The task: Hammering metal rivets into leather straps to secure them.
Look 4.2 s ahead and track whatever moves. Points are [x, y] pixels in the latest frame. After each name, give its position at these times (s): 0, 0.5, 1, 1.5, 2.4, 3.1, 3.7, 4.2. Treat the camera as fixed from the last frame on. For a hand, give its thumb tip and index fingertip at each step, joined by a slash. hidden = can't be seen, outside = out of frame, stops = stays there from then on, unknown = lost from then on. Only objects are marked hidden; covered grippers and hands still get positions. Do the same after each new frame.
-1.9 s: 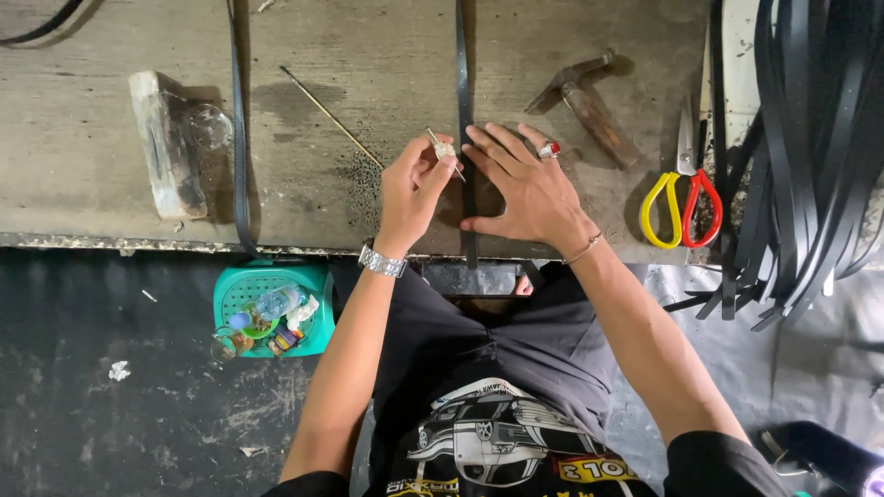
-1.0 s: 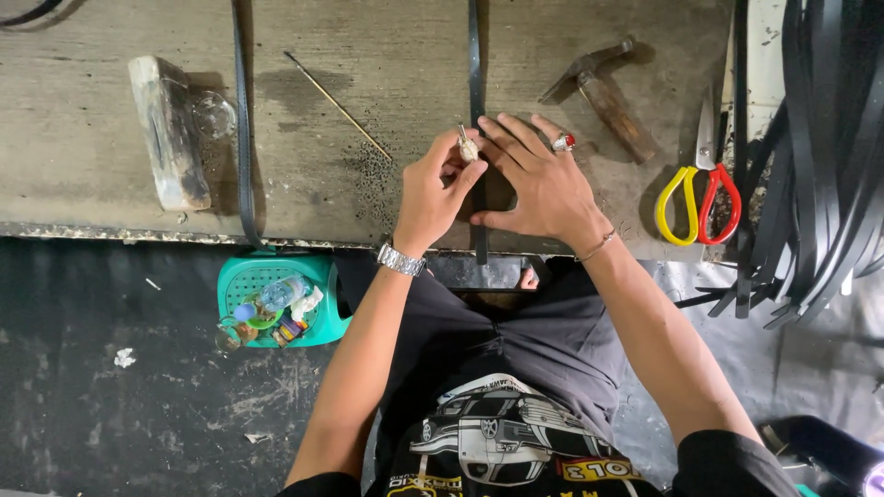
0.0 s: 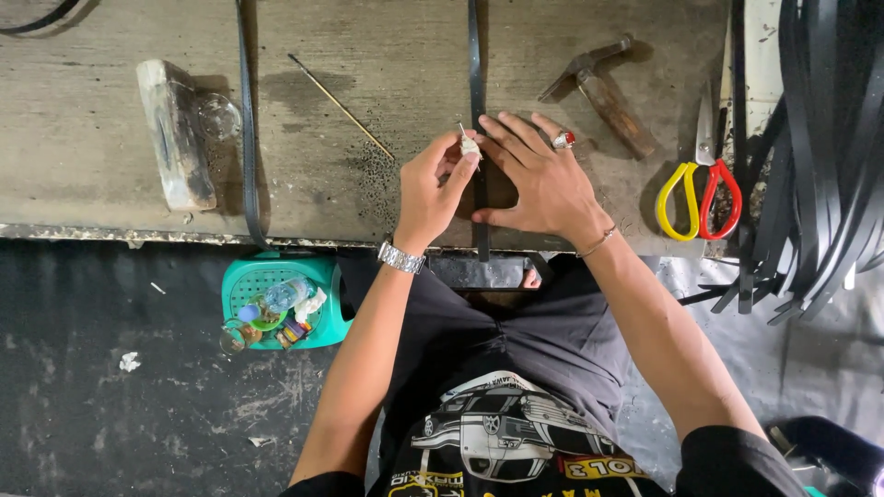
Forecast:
claw hammer with wooden handle: [601, 94] [601, 94] [601, 94] [601, 94] [527, 157] [581, 132] [612, 108] [612, 108]
metal punch with white wrapping: [470, 146] [465, 146] [470, 149] [481, 158] [483, 164] [483, 164] [482, 163] [461, 152]
left hand: [473, 154]/[470, 133] [466, 151]/[466, 132] [470, 155]/[469, 138] [487, 166]/[488, 146] [488, 173]/[489, 149] [490, 174]/[489, 152] [488, 173]/[486, 151] [465, 159]/[465, 139]
right hand: [465, 218]/[476, 138] [467, 216]/[476, 139] [466, 216]/[476, 136] [504, 163]/[505, 129] [539, 194]/[560, 172] [588, 173]/[607, 152] [486, 190]/[491, 136] [474, 213]/[480, 164]

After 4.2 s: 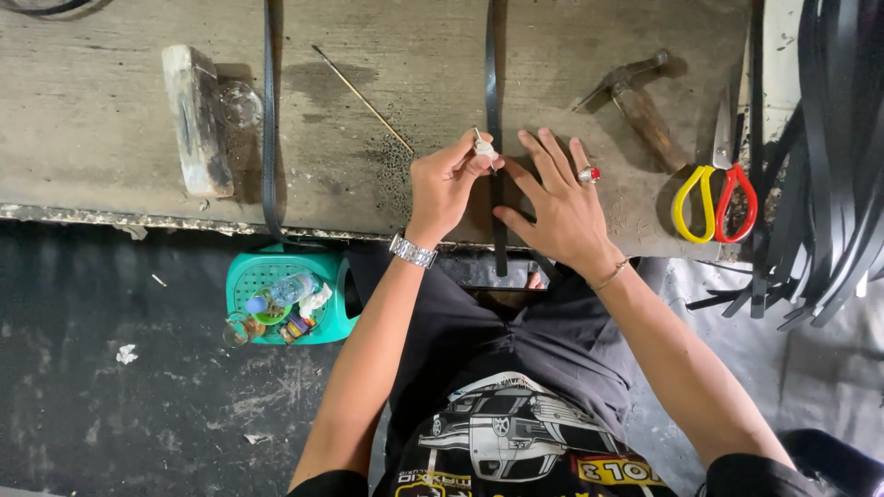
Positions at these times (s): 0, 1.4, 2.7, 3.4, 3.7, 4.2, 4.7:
metal punch with white wrapping: [485, 148] [502, 165] [500, 168] [470, 149] [491, 157] stops
left hand: [488, 154]/[489, 134] [500, 173]/[507, 157] [511, 174]/[509, 154] [481, 158]/[484, 137] [500, 164]/[495, 143] stops
right hand: [493, 209]/[502, 160] [640, 134]/[667, 127] [638, 140]/[655, 116] [489, 203]/[496, 152] [484, 211]/[502, 158] stops

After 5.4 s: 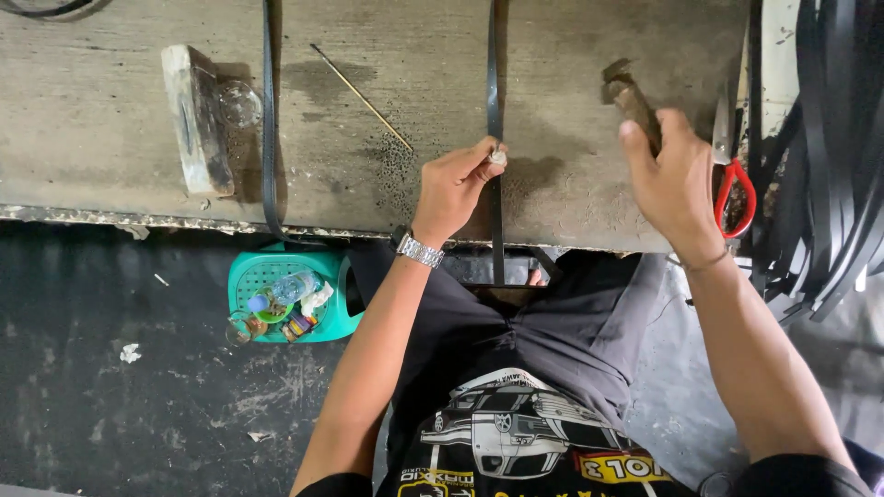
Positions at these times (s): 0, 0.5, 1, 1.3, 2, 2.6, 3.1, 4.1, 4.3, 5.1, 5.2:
claw hammer with wooden handle: [637, 109] [589, 136] [630, 109] [638, 99] [649, 112] [649, 112] [649, 112] [609, 150] [560, 151] [632, 105] [632, 105]
left hand: [502, 161]/[506, 152] [508, 166]/[505, 146] [506, 168]/[503, 146] [509, 167]/[506, 145] [494, 158]/[491, 136] [501, 161]/[500, 142] [508, 170]/[506, 149] [507, 178]/[509, 156] [507, 180]/[505, 156] [492, 156]/[491, 137] [488, 155]/[484, 135]
right hand: [630, 127]/[647, 135] [593, 166]/[607, 160] [621, 126]/[649, 114] [602, 145]/[616, 109] [486, 221]/[497, 156] [485, 219]/[500, 157] [538, 166]/[560, 124] [601, 195]/[627, 187] [572, 188]/[593, 180] [486, 207]/[497, 148] [487, 215]/[494, 152]

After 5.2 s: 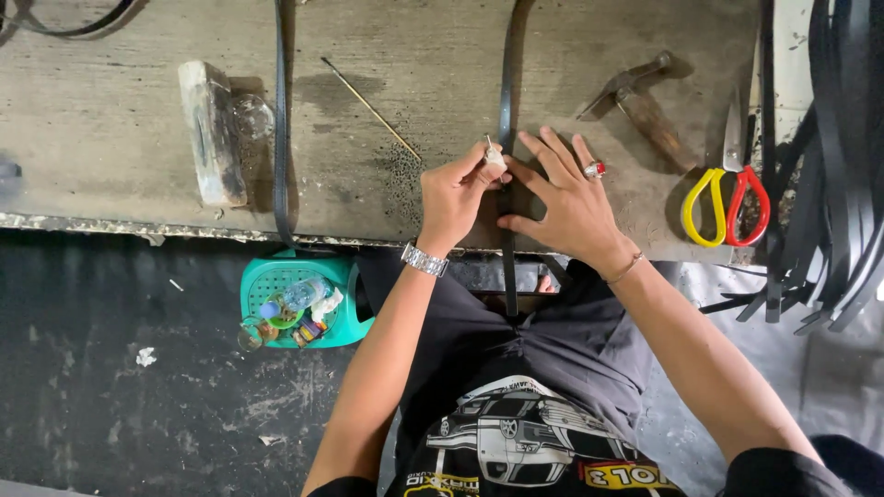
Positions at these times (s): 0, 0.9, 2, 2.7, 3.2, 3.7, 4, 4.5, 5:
claw hammer with wooden handle: [644, 113] [644, 113] [644, 113] [644, 113] [560, 169] [575, 162] [640, 104] stops
metal punch with white wrapping: [495, 157] [493, 158] [500, 164] [504, 170] [506, 175] [506, 173] [507, 172] [474, 150] [492, 157]
left hand: [497, 165]/[493, 144] [497, 163]/[495, 143] [507, 171]/[505, 153] [508, 176]/[510, 156] [512, 182]/[510, 162] [511, 183]/[509, 164] [517, 180]/[512, 157] [474, 157]/[478, 139] [495, 165]/[493, 144]
right hand: [496, 224]/[503, 161] [491, 235]/[503, 166] [492, 234]/[506, 166] [626, 132]/[670, 104] [572, 201]/[591, 183] [584, 192]/[602, 184] [642, 135]/[659, 113] [499, 208]/[505, 153] [497, 218]/[507, 167]

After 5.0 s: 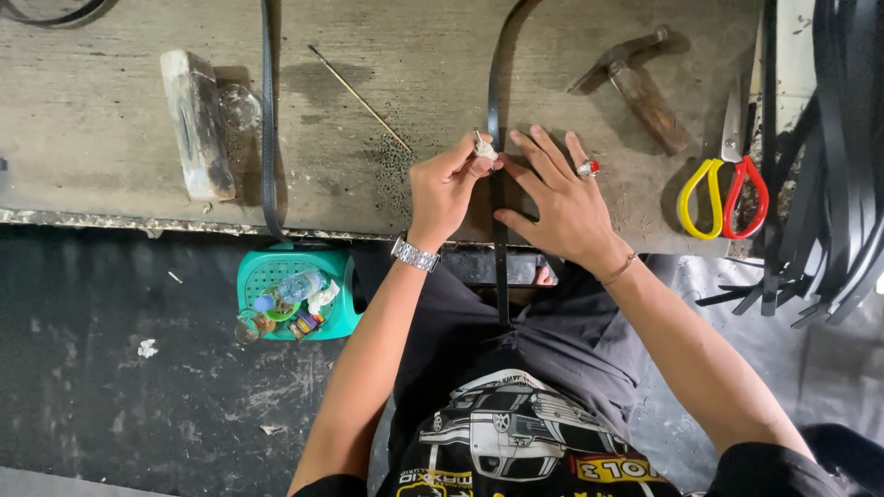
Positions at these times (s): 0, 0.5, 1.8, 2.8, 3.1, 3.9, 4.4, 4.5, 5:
metal punch with white wrapping: [485, 149] [488, 151] [499, 164] [500, 166] [498, 167] [481, 150] stops
left hand: [488, 157]/[485, 136] [497, 161]/[493, 139] [502, 170]/[505, 152] [506, 176]/[502, 158] [503, 176]/[500, 160] [491, 159]/[486, 137] stops
right hand: [490, 211]/[500, 159] [492, 212]/[502, 161] [641, 110]/[661, 121] [628, 133]/[658, 127] [527, 174]/[526, 126] [487, 209]/[499, 158] stops

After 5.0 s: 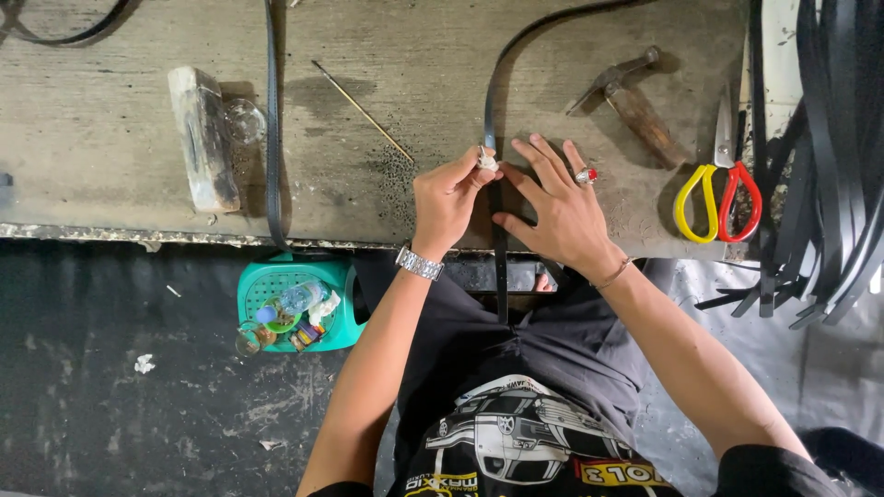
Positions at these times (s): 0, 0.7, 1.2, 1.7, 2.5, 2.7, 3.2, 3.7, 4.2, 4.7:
claw hammer with wooden handle: [633, 110] [625, 114] [604, 164] [573, 190] [565, 160] [556, 161] [584, 153] [626, 119] stops
metal punch with white wrapping: [486, 162] [497, 172] [500, 174] [500, 172] [500, 176] [504, 179] [499, 177] [496, 171] [448, 151] [485, 180]
left hand: [495, 169]/[491, 151] [500, 179]/[503, 160] [507, 182]/[505, 163] [502, 183]/[502, 166] [503, 184]/[503, 161] [508, 187]/[508, 168] [506, 184]/[506, 163] [500, 178]/[499, 159] [446, 153]/[452, 139] [493, 187]/[490, 168]
right hand: [491, 214]/[500, 166] [632, 129]/[653, 135] [621, 203]/[616, 195] [593, 210]/[596, 237] [586, 186]/[595, 200] [572, 187]/[590, 197] [602, 180]/[607, 190] [556, 169]/[565, 132] [485, 225]/[492, 173] [484, 233]/[495, 182]

